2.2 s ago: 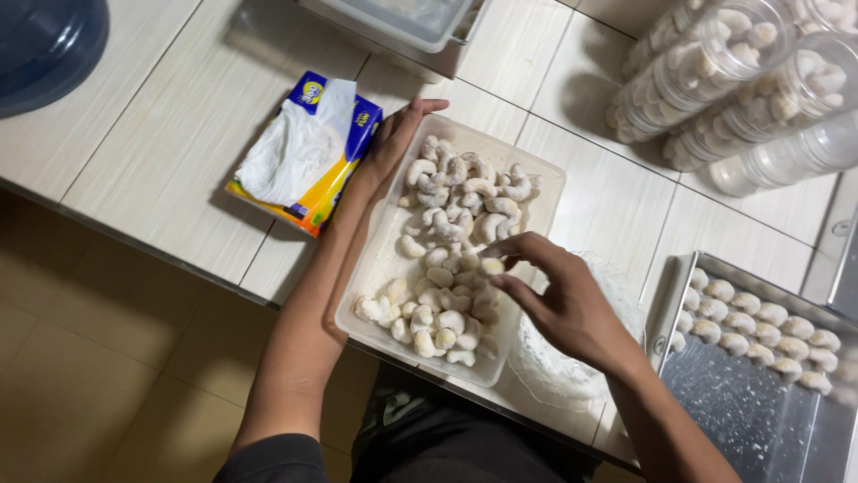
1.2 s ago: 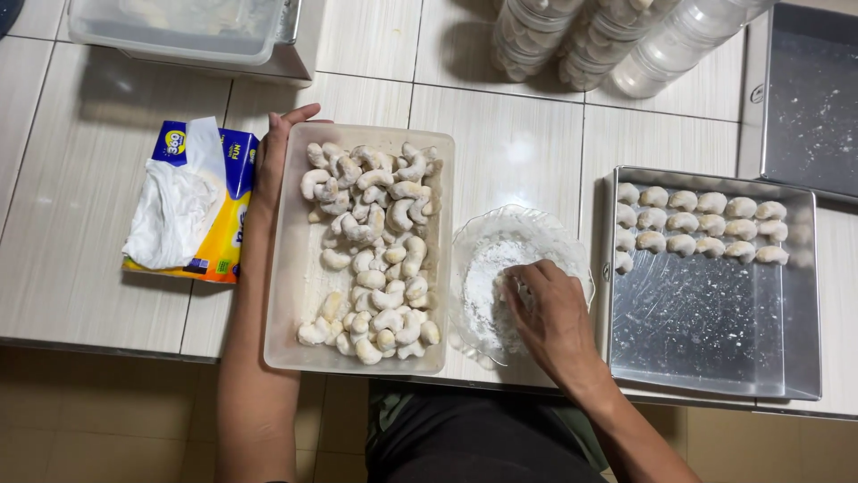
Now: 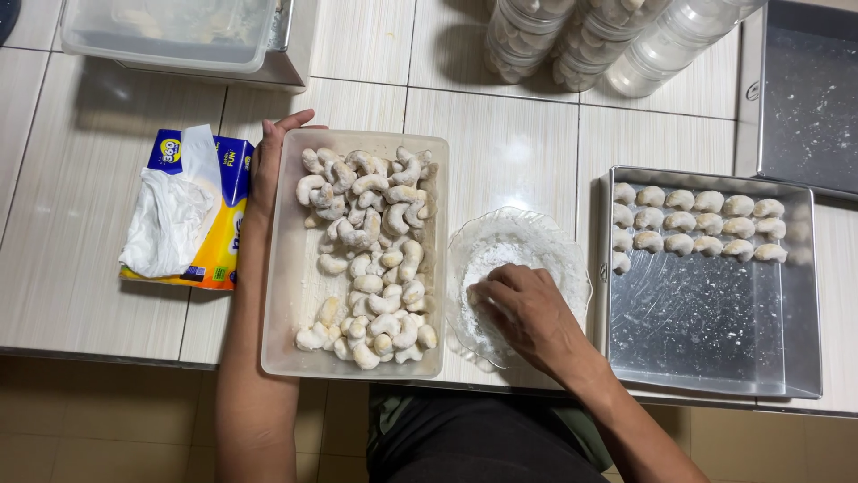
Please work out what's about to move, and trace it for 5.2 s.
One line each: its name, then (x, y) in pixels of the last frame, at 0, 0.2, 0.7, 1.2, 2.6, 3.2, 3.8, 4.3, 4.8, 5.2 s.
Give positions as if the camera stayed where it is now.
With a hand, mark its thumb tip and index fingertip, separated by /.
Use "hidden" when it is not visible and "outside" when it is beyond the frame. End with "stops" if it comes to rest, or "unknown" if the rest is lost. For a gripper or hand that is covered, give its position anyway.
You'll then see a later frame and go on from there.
sugar-coated crescent cookie: hidden (477, 288) (482, 298) (487, 306) (477, 294) (482, 295) (489, 292) (493, 293) (494, 302) (492, 294)
right hand: (485, 310)/(475, 301) (497, 310)/(480, 297) (492, 315)/(489, 292) (492, 311)/(489, 306) (480, 306)/(472, 297) (501, 316)/(483, 294) (501, 311)/(493, 296) (493, 306)/(488, 292) (514, 316)/(493, 304) (502, 310)/(497, 298)

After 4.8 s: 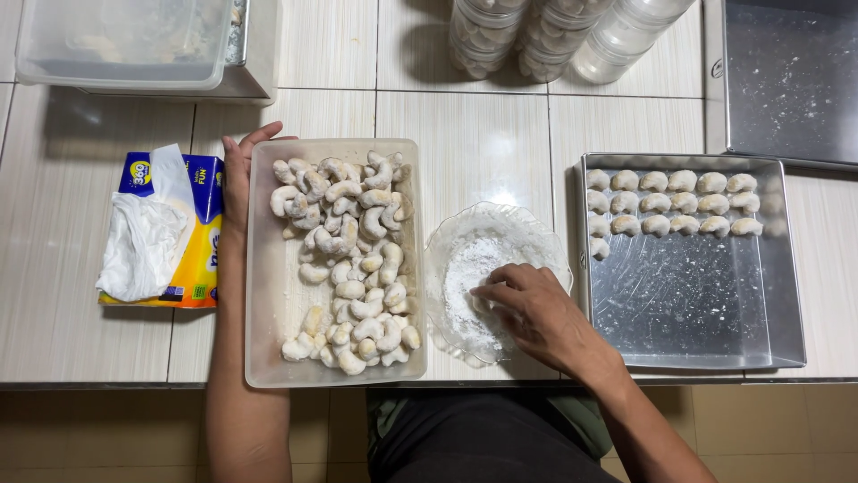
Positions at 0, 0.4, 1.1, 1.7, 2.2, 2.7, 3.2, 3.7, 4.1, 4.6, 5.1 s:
sugar-coated crescent cookie: (476, 299) (473, 291) (474, 307) (480, 292) (487, 294) (493, 288) (641, 235) (630, 243) (634, 243) (625, 251) (625, 251)
left hand: (218, 138)/(276, 124) (219, 139)/(276, 126) (218, 138)/(276, 125) (224, 137)/(280, 125) (237, 135)/(282, 126) (243, 133)/(286, 130) (243, 131)/(286, 129) (246, 130)/(286, 126) (243, 130)/(285, 127) (235, 137)/(278, 129) (231, 142)/(277, 130)
right hand: (497, 311)/(475, 301) (485, 306)/(479, 295) (488, 320)/(482, 308) (490, 309)/(487, 294) (490, 300)/(494, 293) (502, 296)/(498, 277) (647, 248)/(655, 226) (636, 252)/(643, 235) (641, 248)/(647, 235) (623, 256)/(625, 245) (488, 314)/(500, 314)

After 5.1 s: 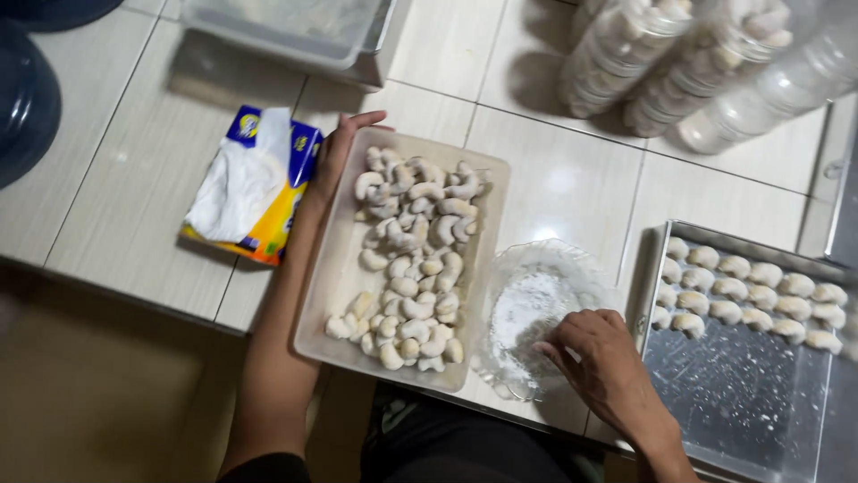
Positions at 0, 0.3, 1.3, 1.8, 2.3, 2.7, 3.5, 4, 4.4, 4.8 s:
sugar-coated crescent cookie: (350, 322) (350, 322) (350, 322) (367, 315) (388, 306) (408, 297) (542, 302) (528, 324) (516, 346) (512, 322)
right hand: (537, 348)/(548, 351) (539, 342)/(532, 328) (386, 280)/(367, 274) (363, 317)/(320, 323) (339, 333)/(330, 334) (397, 317)/(394, 296) (552, 316)/(553, 303) (521, 326)/(519, 313) (532, 359)/(526, 349) (526, 338)/(520, 324)

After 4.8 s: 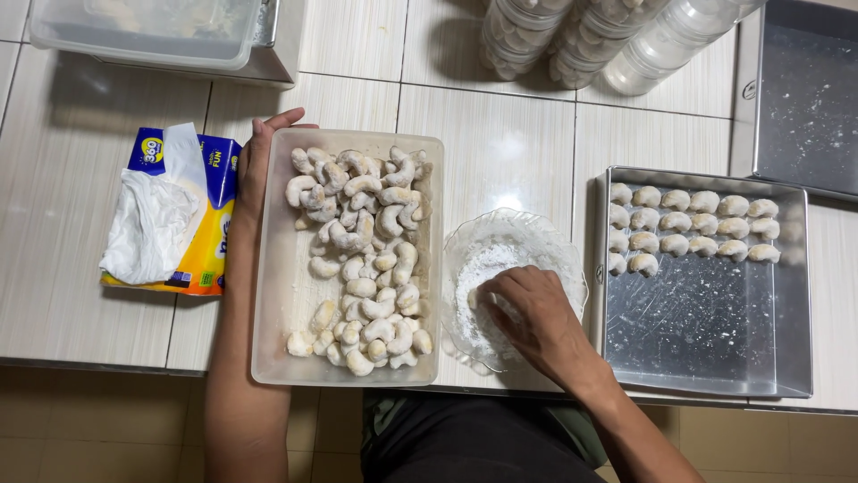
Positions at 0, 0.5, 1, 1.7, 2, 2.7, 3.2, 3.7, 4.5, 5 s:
right hand: (488, 312)/(479, 299) (492, 298)/(485, 281) (496, 312)/(483, 289) (488, 309)/(480, 289) (483, 293)/(483, 286) (498, 312)/(485, 294) (487, 312)/(477, 296) (483, 313)/(480, 297) (493, 298)/(498, 282) (495, 305)/(489, 293)

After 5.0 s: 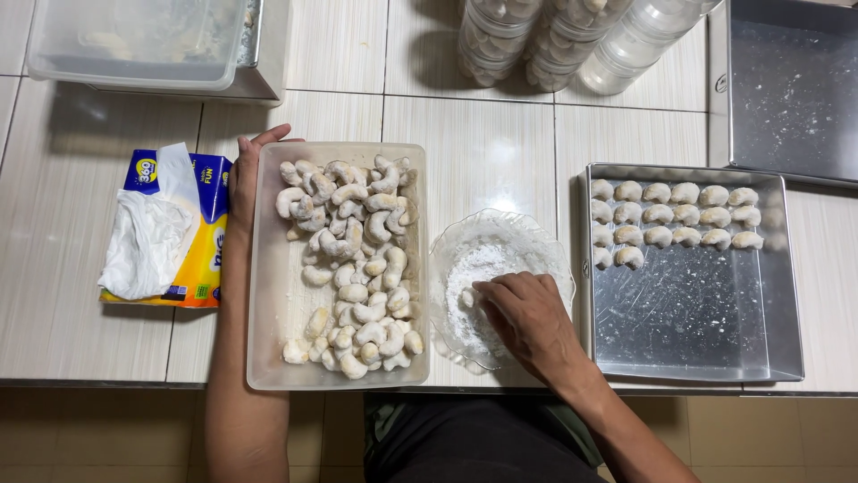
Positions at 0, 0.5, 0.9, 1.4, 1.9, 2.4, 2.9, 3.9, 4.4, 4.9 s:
sugar-coated crescent cookie: (468, 298) (479, 291) (472, 305) (470, 289) (473, 292) (475, 296) (480, 296) (474, 294) (482, 302) (497, 296)
right hand: (484, 304)/(477, 293) (488, 303)/(487, 287) (477, 317)/(471, 303) (487, 301)/(478, 292) (488, 293)/(480, 289) (487, 308)/(479, 293) (493, 298)/(492, 288) (481, 312)/(481, 290) (493, 318)/(485, 275) (503, 310)/(502, 276)

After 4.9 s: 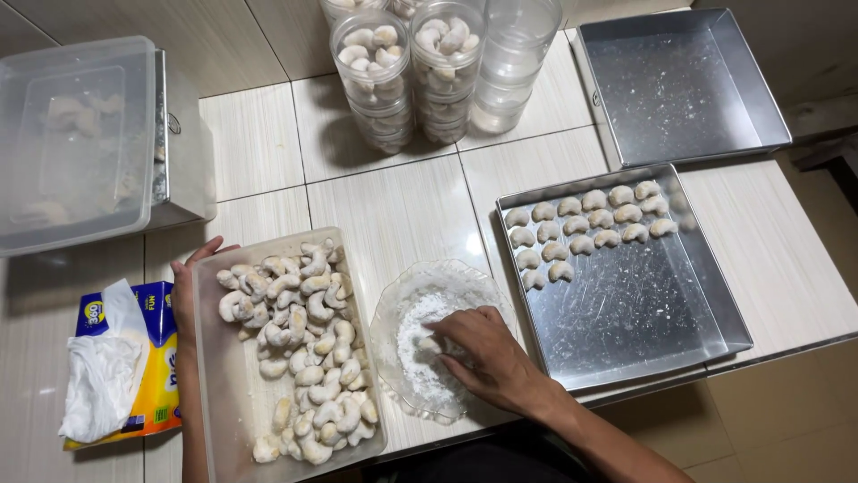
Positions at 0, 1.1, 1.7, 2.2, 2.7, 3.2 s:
sugar-coated crescent cookie: (428, 349) (585, 269) (589, 263) (592, 261) (589, 262) hidden
right hand: (439, 360)/(426, 330) (583, 287)/(589, 256) (590, 273)/(594, 255) (594, 268)/(597, 256) (597, 266)/(594, 251) (570, 283)/(564, 267)

